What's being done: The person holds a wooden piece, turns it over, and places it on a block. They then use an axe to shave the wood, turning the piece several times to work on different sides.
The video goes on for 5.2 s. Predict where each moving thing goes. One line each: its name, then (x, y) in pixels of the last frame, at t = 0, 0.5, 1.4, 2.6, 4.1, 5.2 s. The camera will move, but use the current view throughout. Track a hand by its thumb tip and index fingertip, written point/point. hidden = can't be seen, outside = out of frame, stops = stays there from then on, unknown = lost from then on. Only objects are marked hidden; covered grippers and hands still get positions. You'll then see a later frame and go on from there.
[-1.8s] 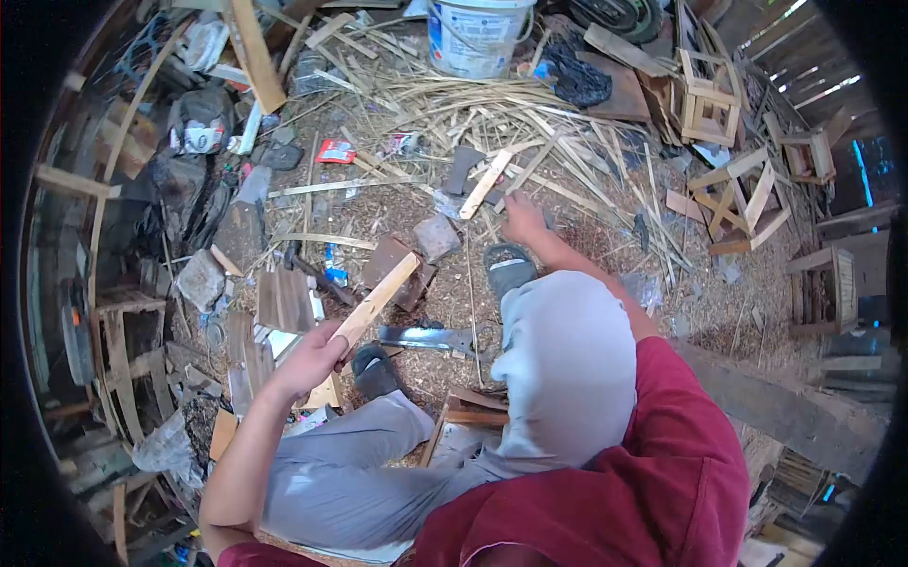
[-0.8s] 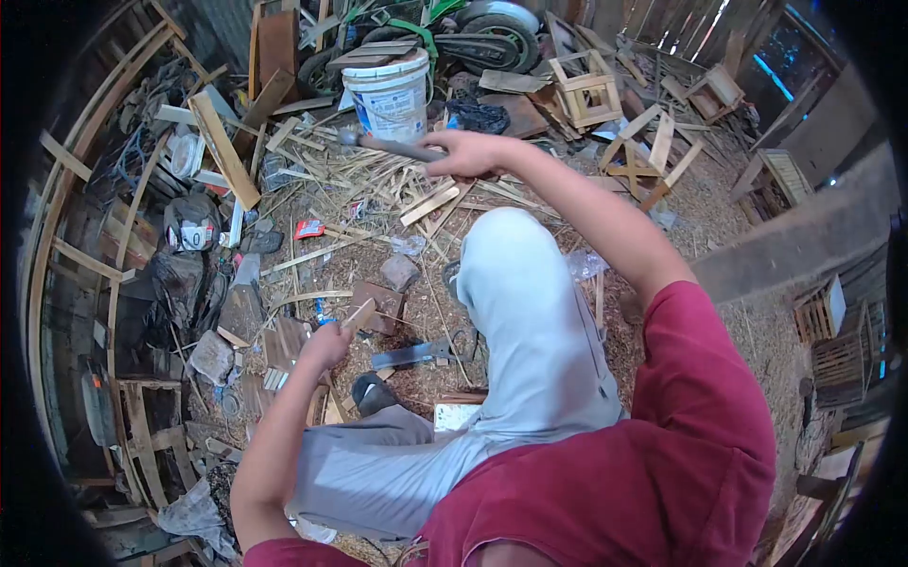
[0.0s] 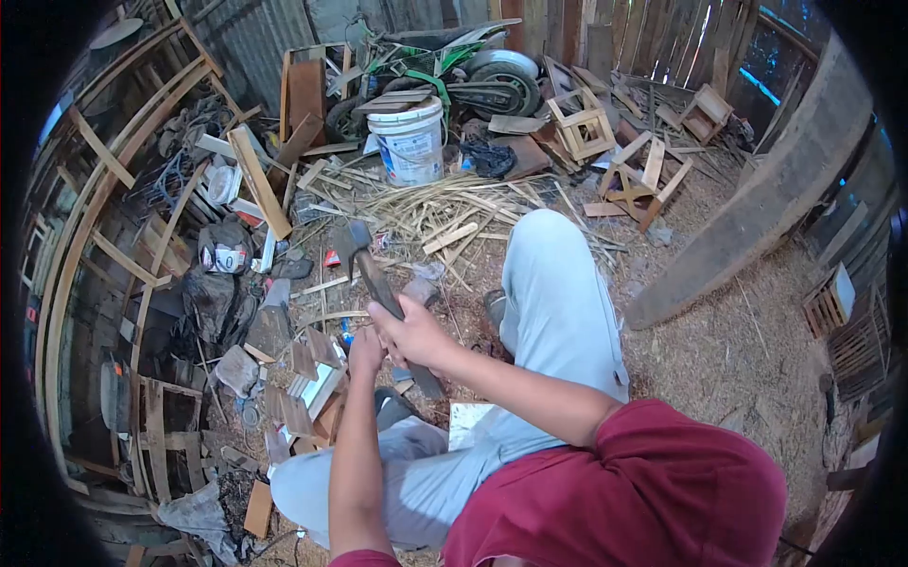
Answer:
light wooden slat: (376, 333) (378, 337) (393, 308) (381, 313) (378, 322) (371, 333)
small axe with dark handle: (382, 291) (407, 307) (428, 300) (415, 310) (413, 310) (410, 324)
left hand: (379, 324)/(379, 331) (360, 332)/(362, 338) (370, 309)/(364, 313) (344, 297)/(365, 312) (352, 314)/(356, 313) (338, 328)/(346, 329)
right hand: (370, 309)/(378, 313) (397, 317)/(402, 301) (420, 309)/(429, 302) (412, 319)/(418, 310) (411, 309)/(407, 316) (407, 325)/(410, 341)

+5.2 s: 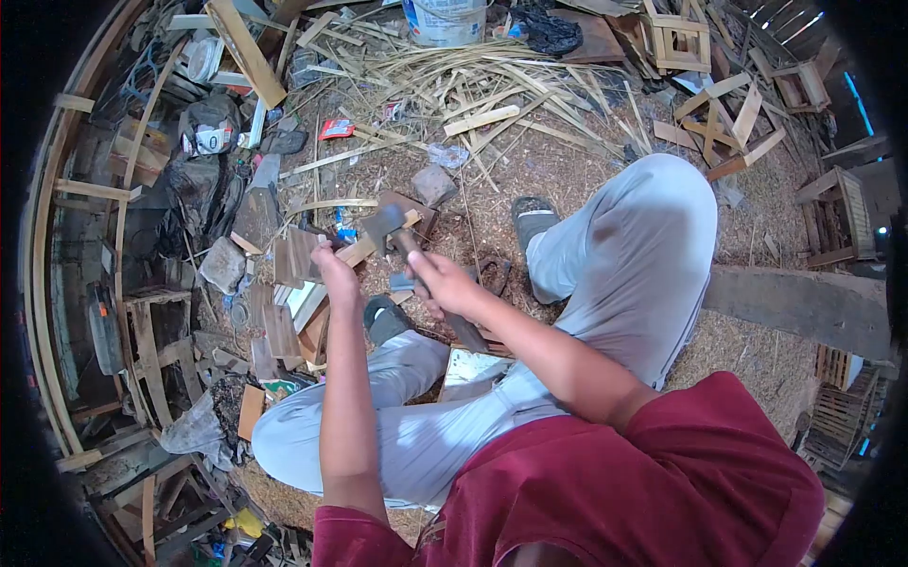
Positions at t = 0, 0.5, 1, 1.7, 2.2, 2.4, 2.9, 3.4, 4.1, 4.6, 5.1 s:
light wooden slat: (363, 248) (379, 237) (366, 243) (365, 245) (363, 245) (360, 252) (373, 244) (364, 253) (357, 251) (360, 243) (357, 238)
small axe with dark handle: (411, 255) (404, 264) (399, 261) (409, 260) (413, 260) (429, 259) (392, 275) (431, 257) (429, 259) (431, 252) (431, 248)
left hand: (321, 246)/(333, 241) (332, 234)/(352, 229) (325, 239)/(343, 235) (328, 237)/(340, 234) (325, 240)/(332, 237) (324, 248)/(334, 246) (326, 248)/(338, 244) (332, 248)/(346, 247) (324, 248)/(335, 246) (324, 235)/(327, 238) (323, 230)/(334, 234)
right hand: (406, 265)/(410, 279) (404, 283)/(416, 277) (402, 268)/(413, 281) (408, 264)/(414, 276) (411, 257)/(416, 278) (434, 238)/(423, 271) (395, 282)/(405, 286) (439, 236)/(425, 273) (423, 247)/(423, 273) (419, 253)/(426, 263) (420, 246)/(428, 258)

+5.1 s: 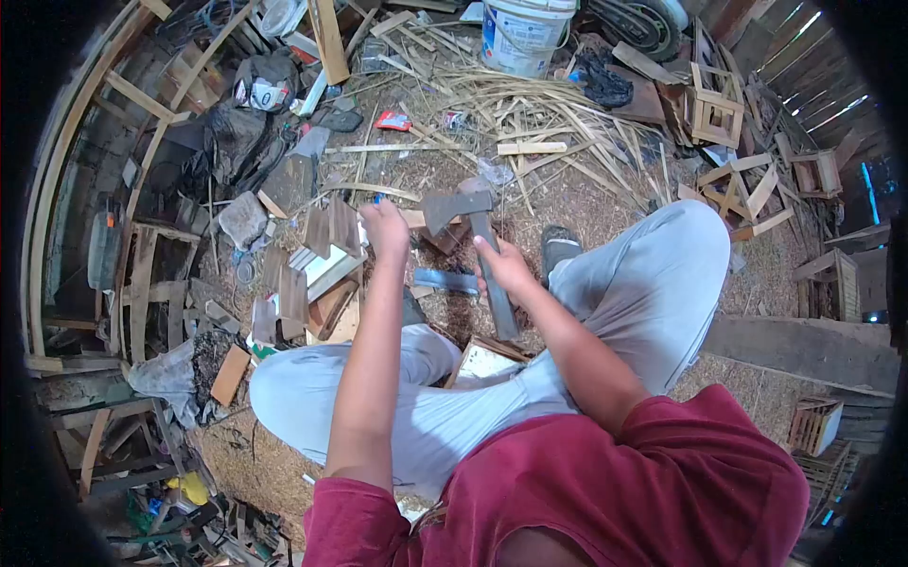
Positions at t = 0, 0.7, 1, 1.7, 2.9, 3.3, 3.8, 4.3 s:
light wooden slat: (410, 218) (412, 212) (421, 237) (445, 240) (409, 236) (423, 231) (435, 237) (434, 237)
small axe with dark handle: (484, 241) (491, 231) (478, 244) (476, 237) (461, 236) (462, 237) (479, 238) (492, 248)
left hand: (382, 201)/(387, 209) (410, 234)/(419, 247) (428, 261)/(438, 276) (440, 262)/(448, 276) (404, 244)/(397, 242) (407, 222)/(407, 234) (429, 239)/(429, 253) (429, 241)/(430, 251)
right hand: (476, 236)/(478, 251) (483, 226)/(480, 239) (468, 247)/(474, 257) (464, 240)/(472, 246) (455, 245)/(461, 232) (455, 247)/(457, 236) (468, 238)/(469, 241) (482, 240)/(481, 251)

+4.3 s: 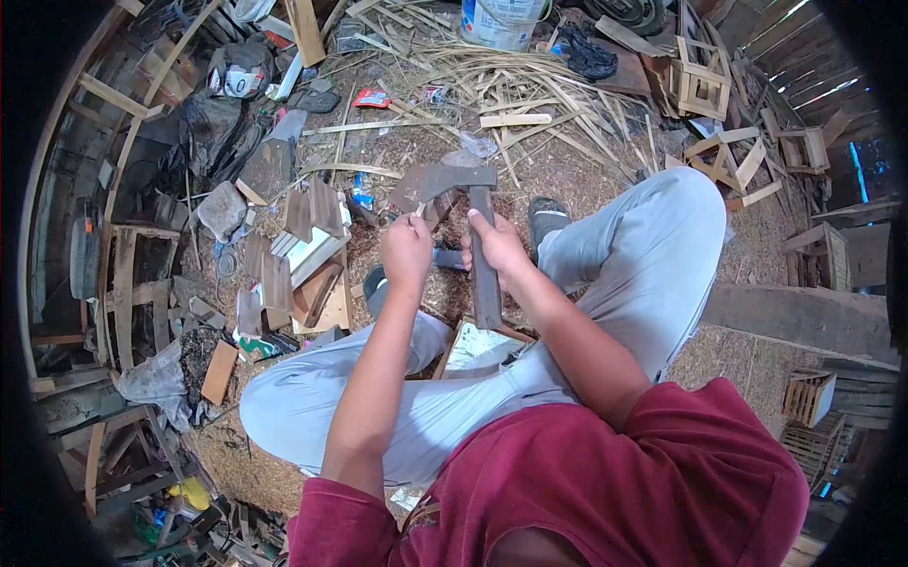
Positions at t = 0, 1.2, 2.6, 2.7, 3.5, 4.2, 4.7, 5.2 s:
light wooden slat: (420, 211) (405, 206) (378, 218) (353, 194) (375, 188) (383, 176) stops
small axe with dark handle: (481, 220) (488, 200) (477, 242) (475, 244) (464, 219) (430, 205) (452, 212) (437, 198)
left hand: (415, 215)/(417, 225) (381, 199)/(386, 209) (267, 239)/(330, 200) (247, 187)/(302, 165) (316, 149)/(338, 150) (329, 125)/(350, 133) (344, 116)/(358, 125) (340, 120)/(357, 131)
right hand: (470, 211)/(470, 224) (474, 202)/(478, 207) (465, 209)/(464, 217) (460, 224)/(461, 231) (457, 227)/(467, 224) (422, 210)/(428, 209) (440, 212)/(449, 219) (431, 202)/(435, 214)

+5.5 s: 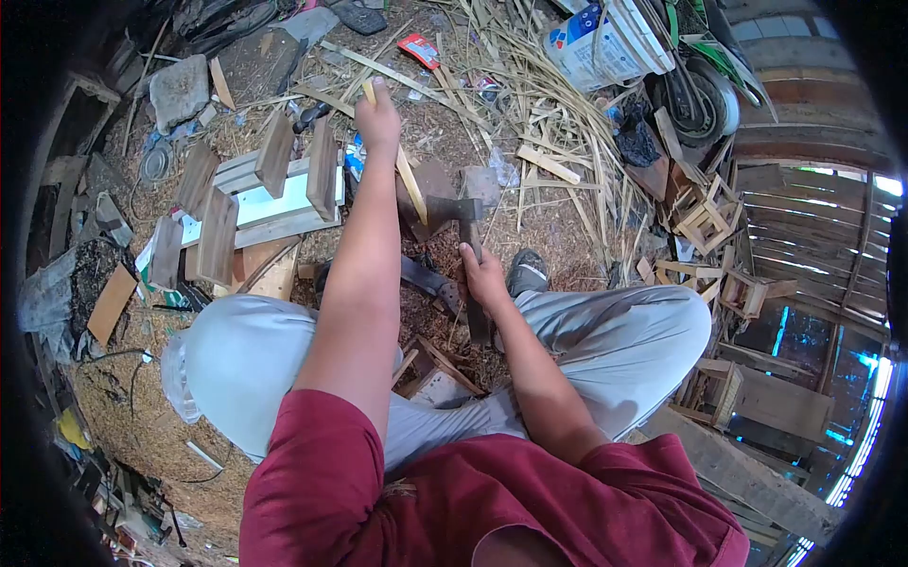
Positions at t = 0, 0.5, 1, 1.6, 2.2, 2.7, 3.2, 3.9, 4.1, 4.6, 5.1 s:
light wooden slat: (402, 162) (417, 166) (415, 162) (418, 169) (410, 175) (423, 184) (417, 193) (414, 163) stops
small axe with dark handle: (470, 247) (476, 255) (474, 249) (478, 253) (478, 259) (489, 267) (476, 272) (477, 251) (479, 246) (489, 252) (486, 245)
left hand: (378, 78)/(388, 103) (413, 75)/(417, 99) (403, 75)/(410, 97) (410, 76)/(415, 102) (382, 94)/(393, 118) (425, 104)/(419, 125) (402, 118)/(406, 134) (405, 76)/(405, 90) stops
right hand: (462, 246)/(461, 264) (473, 246)/(465, 266) (468, 246)/(467, 258) (473, 252)/(469, 258) (469, 256)/(468, 269) (484, 259)/(479, 269) (467, 269)/(466, 272) (470, 250)/(471, 258) (477, 244)/(478, 255) (487, 243)/(481, 263) (485, 244)/(482, 253)

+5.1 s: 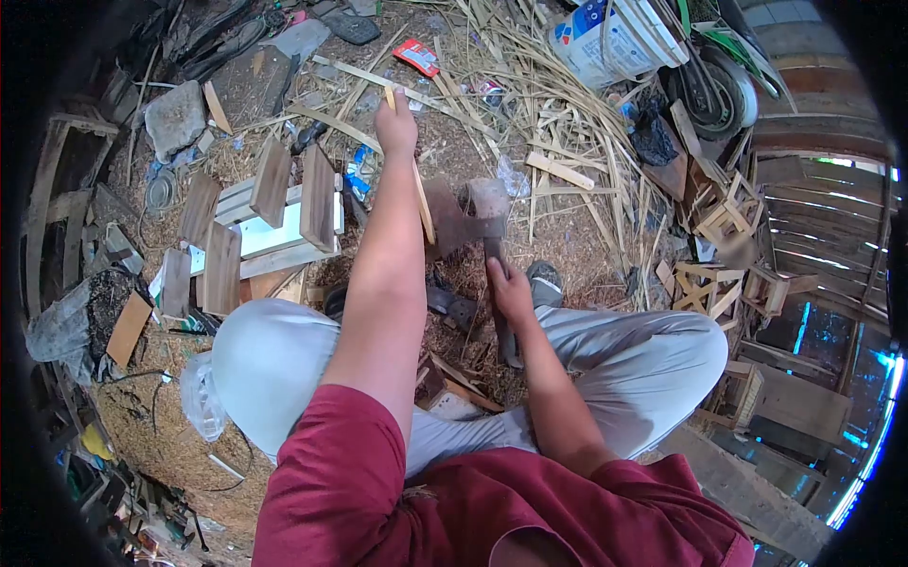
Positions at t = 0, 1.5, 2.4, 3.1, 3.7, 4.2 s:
light wooden slat: (417, 176) (444, 180) (367, 199) hidden (518, 301) (499, 255)
small axe with dark handle: (495, 264) (520, 269) (557, 323) (719, 507) (681, 360) (573, 299)
left hand: (400, 88)/(402, 102) (364, 105)/(397, 108) outside unknown
right hand: (493, 263)/(491, 271) (525, 263)/(513, 269) (565, 327)/(539, 316) (713, 516)/(690, 507) (685, 369)/(662, 360) (569, 298)/(558, 301)

